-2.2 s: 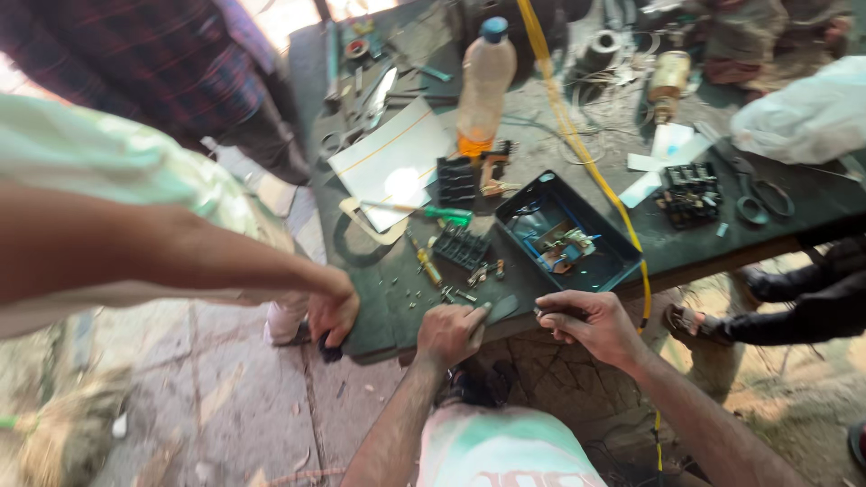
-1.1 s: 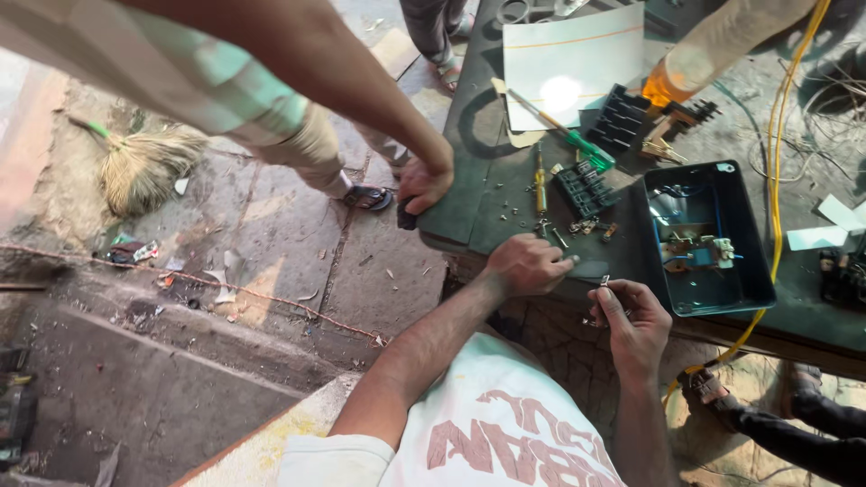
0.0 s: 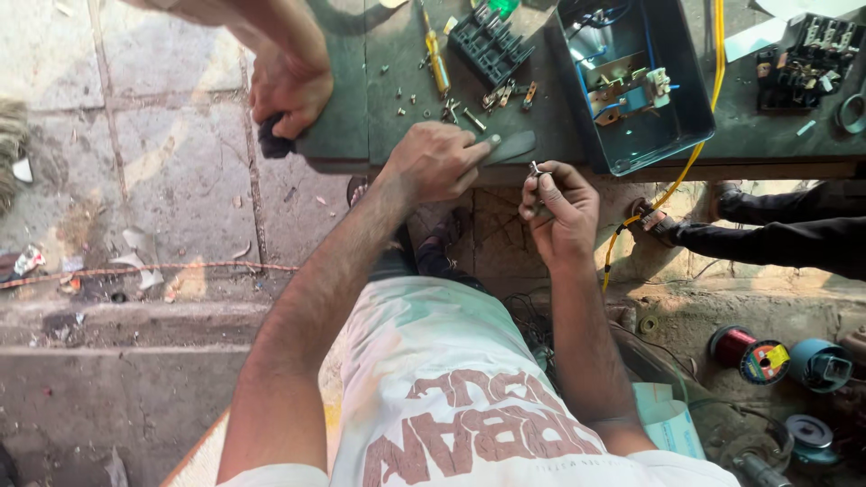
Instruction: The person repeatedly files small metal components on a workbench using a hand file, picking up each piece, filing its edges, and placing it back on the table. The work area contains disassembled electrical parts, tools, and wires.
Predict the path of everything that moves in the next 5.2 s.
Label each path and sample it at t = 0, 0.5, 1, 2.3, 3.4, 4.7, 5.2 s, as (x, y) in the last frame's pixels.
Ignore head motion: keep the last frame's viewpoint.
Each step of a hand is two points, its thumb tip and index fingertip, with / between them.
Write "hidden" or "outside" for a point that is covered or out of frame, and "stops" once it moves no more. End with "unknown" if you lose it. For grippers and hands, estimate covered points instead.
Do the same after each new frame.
small metal contact strip: (534, 172) (519, 156) (520, 148) (512, 150) (529, 144) hidden hidden
left hand: (475, 167)/(491, 142) (479, 175)/(483, 153) (481, 175)/(491, 154) (480, 175)/(482, 158) (481, 171)/(481, 154) (480, 175)/(486, 152) (478, 174)/(480, 157)
right hand: (543, 179)/(542, 170) (523, 165)/(525, 156) (517, 155)/(521, 149) (523, 153)/(517, 149) (527, 147)/(533, 139) (520, 149)/(513, 149) (509, 150)/(512, 146)

